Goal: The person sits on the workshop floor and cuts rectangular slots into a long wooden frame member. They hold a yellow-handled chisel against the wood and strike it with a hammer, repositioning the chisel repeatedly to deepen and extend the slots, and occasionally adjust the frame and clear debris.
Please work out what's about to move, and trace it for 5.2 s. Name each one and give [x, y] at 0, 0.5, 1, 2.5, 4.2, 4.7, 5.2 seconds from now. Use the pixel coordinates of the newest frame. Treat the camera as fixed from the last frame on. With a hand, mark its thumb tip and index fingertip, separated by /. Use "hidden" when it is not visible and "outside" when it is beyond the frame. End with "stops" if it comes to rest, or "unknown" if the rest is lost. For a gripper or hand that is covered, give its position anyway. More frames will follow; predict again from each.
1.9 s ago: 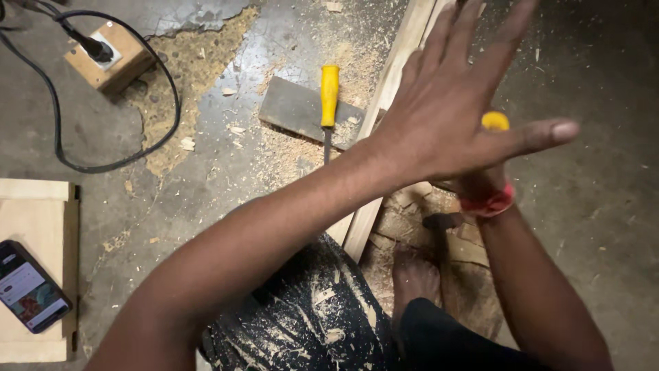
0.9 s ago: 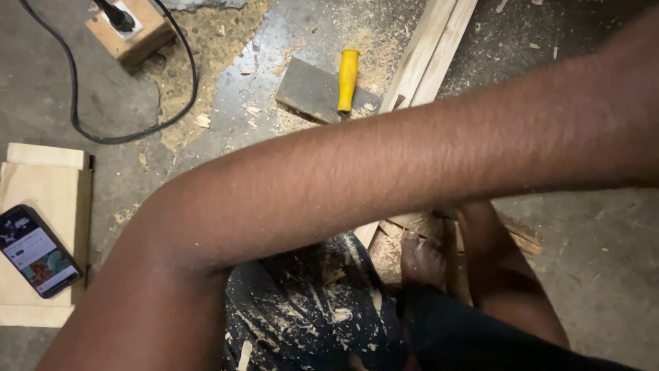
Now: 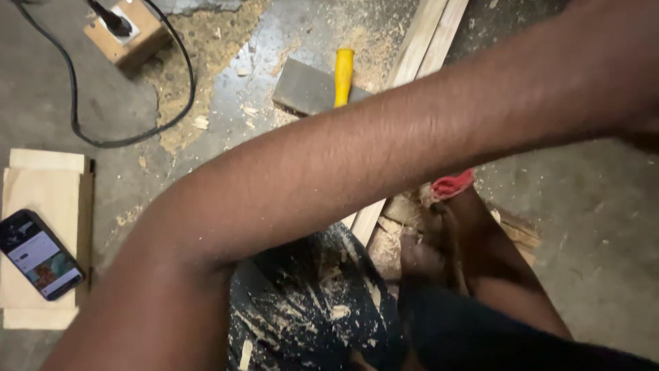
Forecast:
left hand: outside/[651, 67] outside outside outside unknown
right hand: [408, 131]/[423, 104] [405, 133]/[418, 108] [406, 133]/[419, 107] [427, 128]/[444, 104] [425, 122]/[440, 101] [428, 113]/[439, 97] [422, 119]/[430, 109]

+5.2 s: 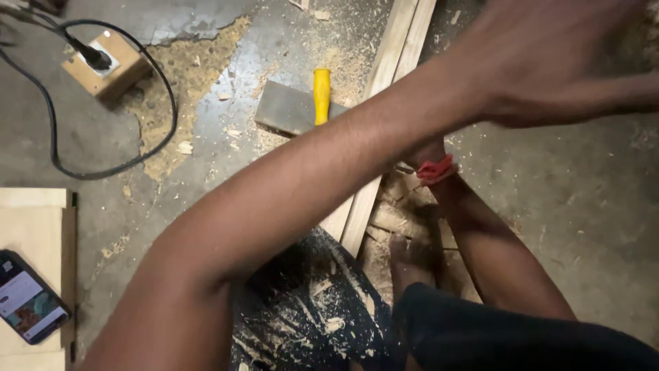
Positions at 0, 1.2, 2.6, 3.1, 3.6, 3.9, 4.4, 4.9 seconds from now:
yellow-handled chisel with worn end: hidden [410, 85] hidden hidden hidden hidden hidden [430, 107]
left hand: [576, 120]/[579, 10] [440, 103]/[430, 88] [455, 126]/[461, 101] [456, 129]/[466, 103] [432, 125]/[442, 93] [441, 128]/[456, 97] [418, 123]/[428, 88] [447, 126]/[436, 122]
right hand: [395, 130]/[401, 120] [530, 111]/[526, 97] unknown

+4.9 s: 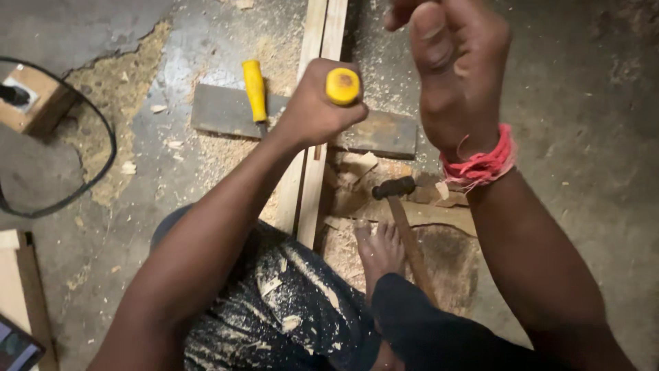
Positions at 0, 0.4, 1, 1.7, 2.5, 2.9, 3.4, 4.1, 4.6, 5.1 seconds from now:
yellow-handled chisel with worn end: [341, 91] [348, 103] hidden hidden hidden hidden [325, 111] hidden hidden [334, 129]
left hand: [363, 107]/[350, 104] [367, 117]/[355, 110] [368, 126]/[377, 98] [361, 109]/[358, 88] [371, 136]/[373, 101] [362, 136]/[364, 112] [362, 117]/[356, 97] [367, 142]/[370, 96] [364, 140]/[368, 102] [356, 143]/[360, 121]
right hand: [429, 29]/[401, 30] [363, 47]/[351, 33] [243, 98]/[265, 37] [270, 95]/[288, 45] [238, 104]/[256, 30] [232, 130]/[258, 66] [307, 77]/[332, 39] [254, 123]/[276, 59] [245, 118]/[269, 43] [257, 81]/outside

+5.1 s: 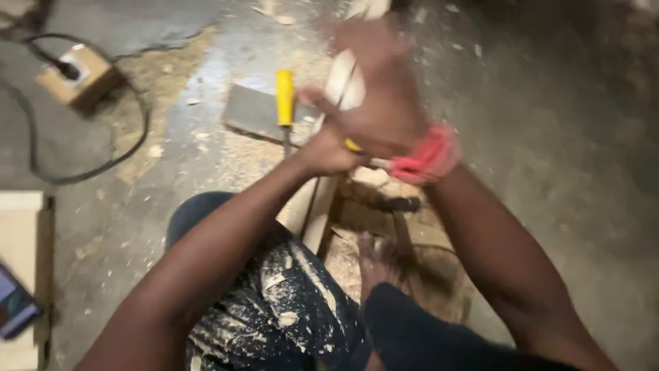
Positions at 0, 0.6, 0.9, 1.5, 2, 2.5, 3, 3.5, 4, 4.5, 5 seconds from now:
yellow-handled chisel with worn end: [352, 145] [367, 151] [370, 146] [379, 134] [388, 121] [327, 68] [269, 19] [197, 179] [195, 174] stops
yellow-handled narrow chisel: [285, 112] [285, 112] [285, 112] [285, 112] [285, 112] [285, 112] [285, 112] [285, 112] [290, 76] [358, 95] hidden
left hand: [371, 161]/[377, 142] [385, 166]/[387, 148] [383, 166]/[384, 153] [383, 159]/[385, 138] [388, 131]/[376, 124] [385, 139]/[385, 112] [300, 49]/[288, 41] [226, 130]/[198, 122] [315, 69]/[290, 61] [375, 120]/[375, 105] [379, 138]/[386, 117]
right hand: [301, 93]/[331, 28] [328, 98]/[341, 61] [334, 91]/[349, 35] [332, 94]/[351, 66] [454, 81]/[441, 60] unknown

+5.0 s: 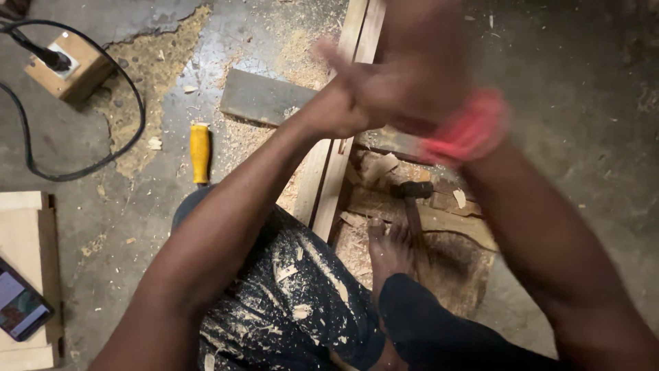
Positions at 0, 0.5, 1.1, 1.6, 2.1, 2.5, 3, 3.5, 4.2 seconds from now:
yellow-handled narrow chisel: hidden hidden [369, 80] [343, 69] [347, 80] [351, 88] [363, 90] [358, 97] [368, 79]
left hand: [382, 115]/[388, 93] [376, 126]/[388, 92] [396, 68]/[393, 71] [379, 93]/[371, 81] [383, 91]/[397, 80] [383, 98]/[385, 70] [387, 107]/[385, 88] [380, 102]/[385, 84] [398, 60]/[392, 65]
right hand: [322, 75]/[352, 40] [290, 99]/[323, 25] [422, 41]/[416, 33] [470, 81]/[456, 67] [247, 53]/outside [305, 50]/outside unknown

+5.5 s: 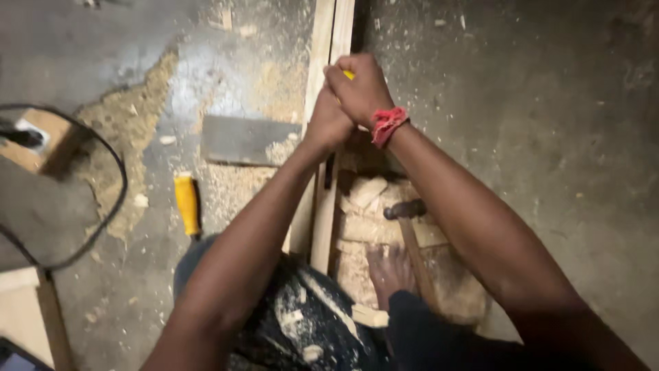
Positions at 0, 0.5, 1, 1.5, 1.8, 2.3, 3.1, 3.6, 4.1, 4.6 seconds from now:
yellow-handled narrow chisel: [347, 76] [342, 63] [338, 66] [316, 135] [340, 168] [335, 176] [325, 190] [334, 133] [341, 89] [347, 69]
left hand: [366, 95]/[359, 81] [367, 78]/[366, 70] [369, 91]/[368, 91] [351, 145]/[336, 146] [369, 178]/[350, 175] [353, 234]/[353, 220] [353, 218]/[356, 200] [372, 62]/[371, 57] [369, 84]/[361, 54] [380, 77]/[364, 52]
right hand: [326, 69]/[330, 84] [321, 54]/[323, 57] [319, 59]/[327, 72] [382, 95]/[374, 101] [391, 98]/[381, 83] [282, 240]/[287, 218] [266, 293]/[280, 248] [308, 36]/[308, 44] [320, 58]/[320, 63] [327, 57]/[321, 53]

